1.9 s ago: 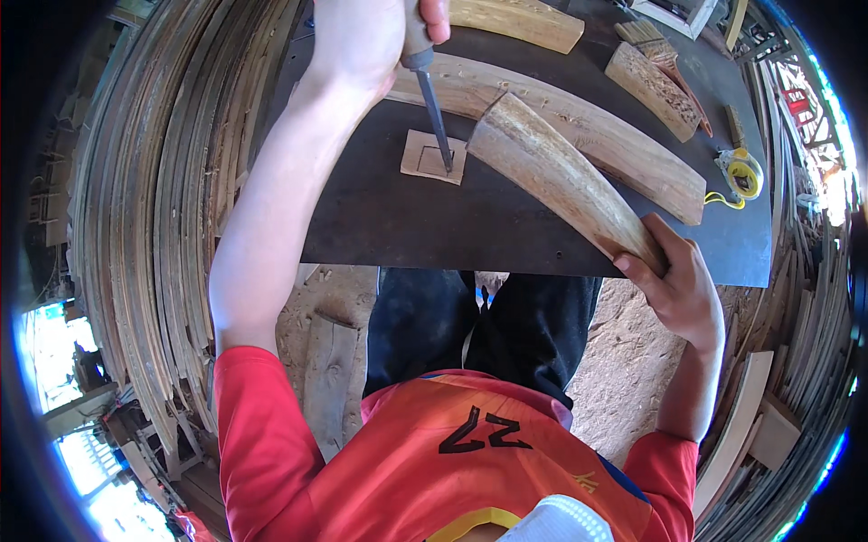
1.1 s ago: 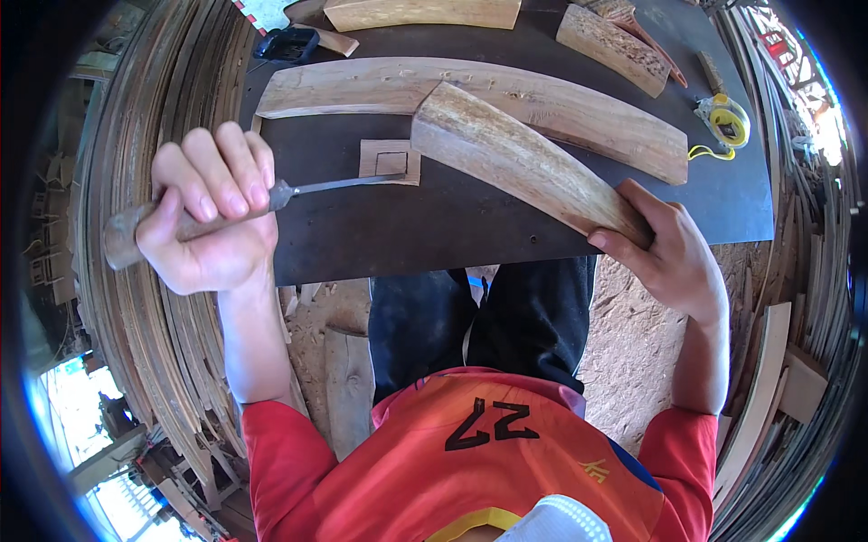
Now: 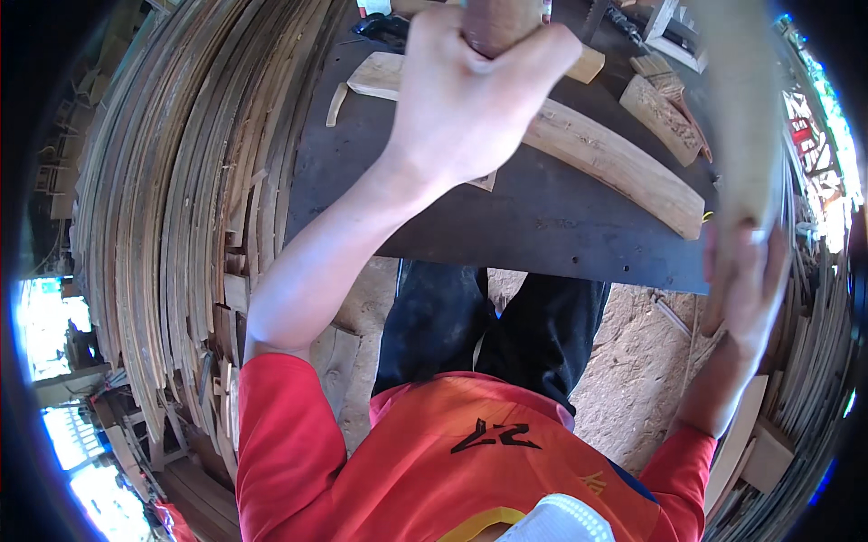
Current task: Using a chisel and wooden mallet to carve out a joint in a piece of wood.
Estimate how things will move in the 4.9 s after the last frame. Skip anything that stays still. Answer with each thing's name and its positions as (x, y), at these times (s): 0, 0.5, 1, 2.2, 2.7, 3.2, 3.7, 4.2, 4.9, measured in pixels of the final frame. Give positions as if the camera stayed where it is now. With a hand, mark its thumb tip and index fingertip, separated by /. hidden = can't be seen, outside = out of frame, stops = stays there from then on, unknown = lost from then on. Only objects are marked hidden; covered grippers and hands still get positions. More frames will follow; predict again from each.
wooden-handled chisel: (499, 24) (495, 21) (512, 45) (436, 212) (365, 279) (369, 308) (366, 164) (393, 79) (426, 73)
tapered wooden club mallet: (743, 135) (766, 67) outside (596, 208) (562, 205) (551, 188) (574, 172) stops
small square wood piece with marked outline: (483, 180) (483, 180) (483, 180) (483, 180) (483, 180) (466, 151) (468, 158) stops
left hand: (553, 27)/(537, 45) (556, 43)/(541, 72) (566, 59)/(542, 89) (529, 195)/(473, 201) (481, 285)/(439, 260) (449, 320)/(429, 286) (250, 146)/(301, 172) (378, 18)/(381, 65) (420, 1)/(408, 52)
right hand: (752, 212)/(729, 197) (798, 201)/(785, 144) (796, 168)/(786, 115) (627, 278)/(660, 259) (607, 276)/(645, 251) (593, 257)/(632, 225) (618, 245)/(640, 221) stops

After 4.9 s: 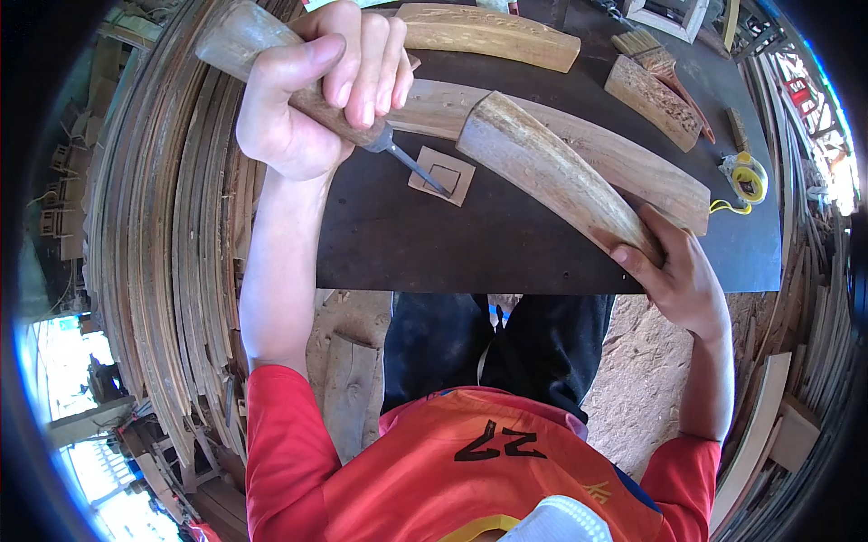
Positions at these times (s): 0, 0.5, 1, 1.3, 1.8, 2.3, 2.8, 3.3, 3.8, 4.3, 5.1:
wooden-handled chisel: (339, 122) (414, 123) (439, 6) (422, 12) (423, 21) (273, 294) (277, 315) (273, 313) (311, 311) (256, 245) (298, 160)
tapered wooden club mallet: (556, 173) (592, 148) outside outside hidden (533, 215) (563, 182) (540, 206) (542, 199) (569, 172) (584, 162)
left hand: (309, 45)/(320, 100) (453, 27)/(424, 61) (498, 23)/(471, 63) (496, 30)/(475, 57) (479, 49)/(447, 77) (330, 313)/(331, 278) (327, 329)/(331, 296) (331, 331)/(339, 289) (224, 413)/(285, 336) (156, 207)/(202, 246) (200, 94)/(216, 144)
right hand: (614, 251)/(637, 226) (652, 235)/(651, 220) unknown

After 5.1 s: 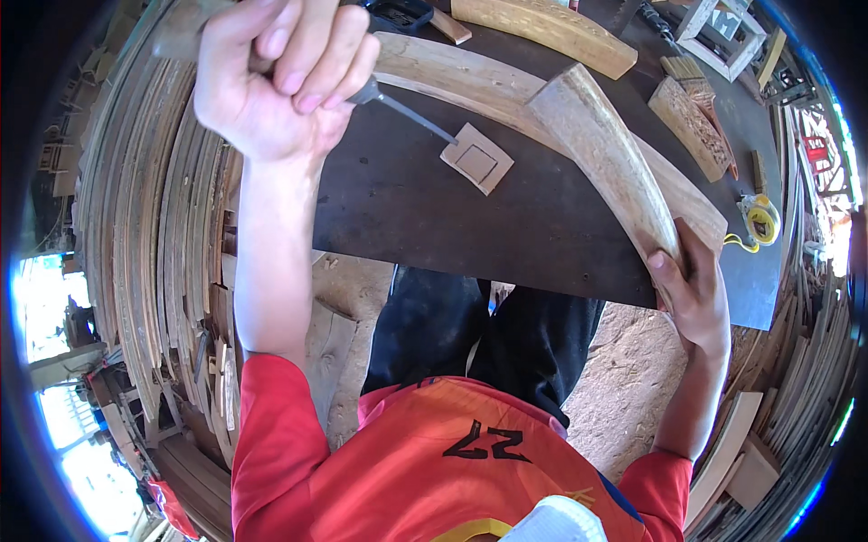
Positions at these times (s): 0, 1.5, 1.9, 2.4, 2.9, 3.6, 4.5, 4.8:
wooden-handled chisel: (355, 92) (394, 10) (446, 24) (449, 87) (457, 85) outside outside outside
tapered wooden club mallet: (617, 169) (607, 167) (610, 164) (607, 164) (609, 163) (604, 168) (643, 169) hidden
left hand: outside/(260, 52) outside outside outside outside outside/(520, 17) (584, 4)/(557, 39) (605, 11)/(574, 35)
right hand: (654, 254)/(669, 221) (648, 253)/(660, 222) (647, 253)/(657, 223) (650, 254)/(657, 220) (649, 254)/(659, 223) (645, 255)/(660, 227) (681, 244)/(671, 231) (845, 301)/(816, 218)

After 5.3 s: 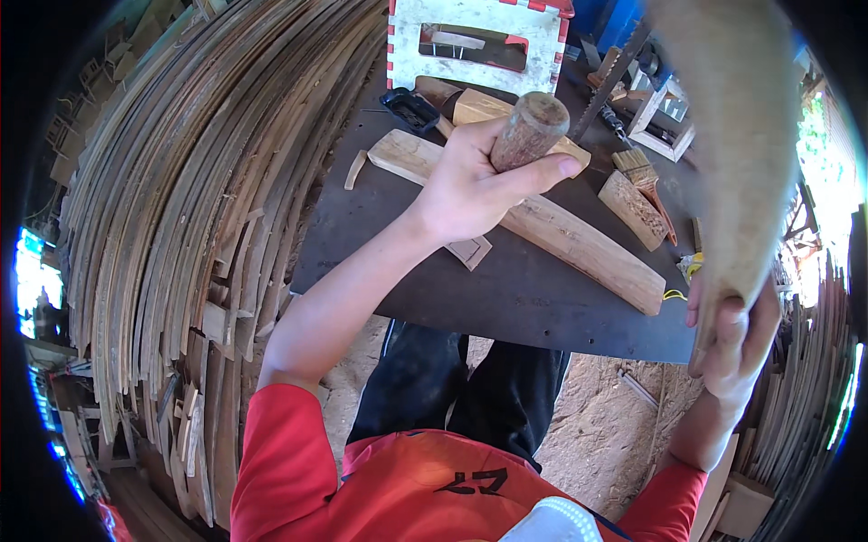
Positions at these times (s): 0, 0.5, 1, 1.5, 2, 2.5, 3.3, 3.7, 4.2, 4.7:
tapered wooden club mallet: (739, 163) (636, 149) (776, 152) (760, 150) (625, 141) (689, 137) (761, 148) (755, 151) (698, 133) (758, 161)
left hand: (565, 164)/(547, 173) (572, 181)/(568, 167) (564, 169)/(546, 175) (564, 167)/(563, 159) (554, 154)/(541, 164) (559, 159)/(542, 170) (562, 161)/(547, 170) (562, 162)/(545, 173) (562, 164)/(551, 163) (565, 172)/(553, 175)
right hand: (735, 307)/(720, 229) (687, 298)/(718, 242) (758, 296)/(762, 216) (744, 287)/(751, 221) (690, 274)/(714, 223) (712, 278)/(728, 220) (758, 277)/(766, 206) (751, 275)/(764, 193) (682, 269)/(712, 222) (755, 279)/(745, 226)

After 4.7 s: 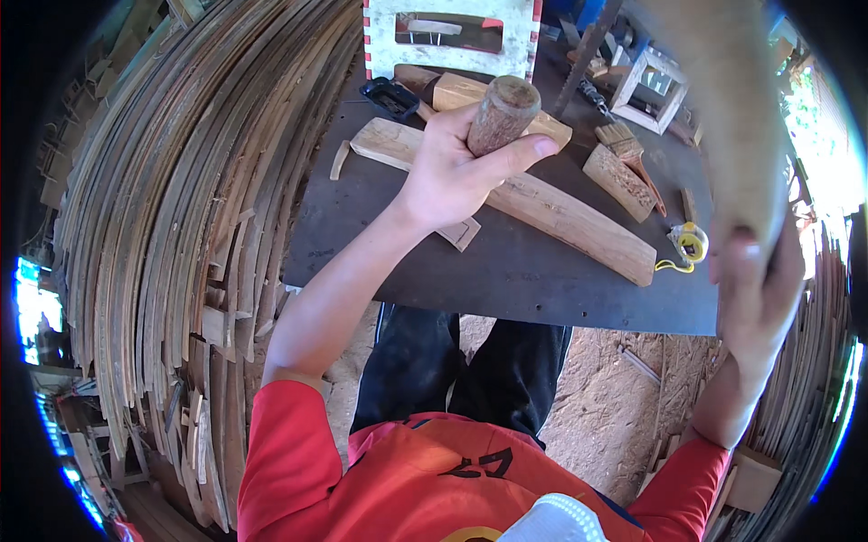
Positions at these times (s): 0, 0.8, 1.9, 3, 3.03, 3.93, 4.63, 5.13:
wooden-handled chisel: (500, 121) (498, 123) (489, 127) (473, 134) (475, 133) (316, 223) (399, 156) (469, 171)
tapered wooden club mallet: (736, 122) (605, 193) (526, 243) (516, 250) (517, 250) (522, 247) (536, 233) (535, 231)
left hand: (543, 145)/(531, 149) (541, 155)/(538, 154) (529, 153)/(506, 162) (518, 157)/(496, 159) (518, 157)/(496, 158) (280, 206)/(299, 222) (406, 86)/(394, 133) (526, 95)/(515, 117)
right hand: (741, 238)/(730, 189) (623, 257)/(619, 262) (558, 301)/(586, 276) (550, 306)/(581, 289) (550, 306)/(581, 290) (555, 304)/(584, 271) (572, 301)/(597, 261) (570, 293)/(590, 267)

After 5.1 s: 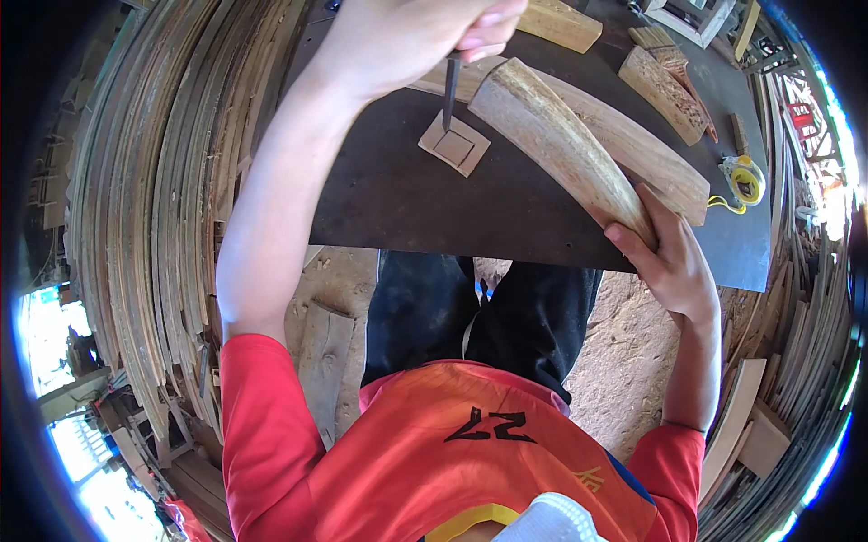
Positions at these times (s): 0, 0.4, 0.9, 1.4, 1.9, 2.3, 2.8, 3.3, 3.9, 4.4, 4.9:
wooden-handled chisel: (454, 65) outside (547, 8) (537, 3) (537, 8) (539, 6) outside outside (198, 173) (249, 29) outside
tapered wooden club mallet: (563, 146) (569, 149) hidden hidden hidden hidden (693, 120) (553, 179) (552, 175) (557, 175) (569, 162)
left hand: outside outside/(532, 33) (604, 40)/(574, 30) (599, 37)/(571, 32) (599, 41)/(573, 33) (597, 41)/(577, 29) (577, 39)/(545, 37) (565, 31)/(540, 43) (220, 153)/(250, 170) outside/(298, 34) outside
right hand: (609, 231)/(633, 196) (617, 243)/(626, 209) (807, 244)/(797, 166) unknown

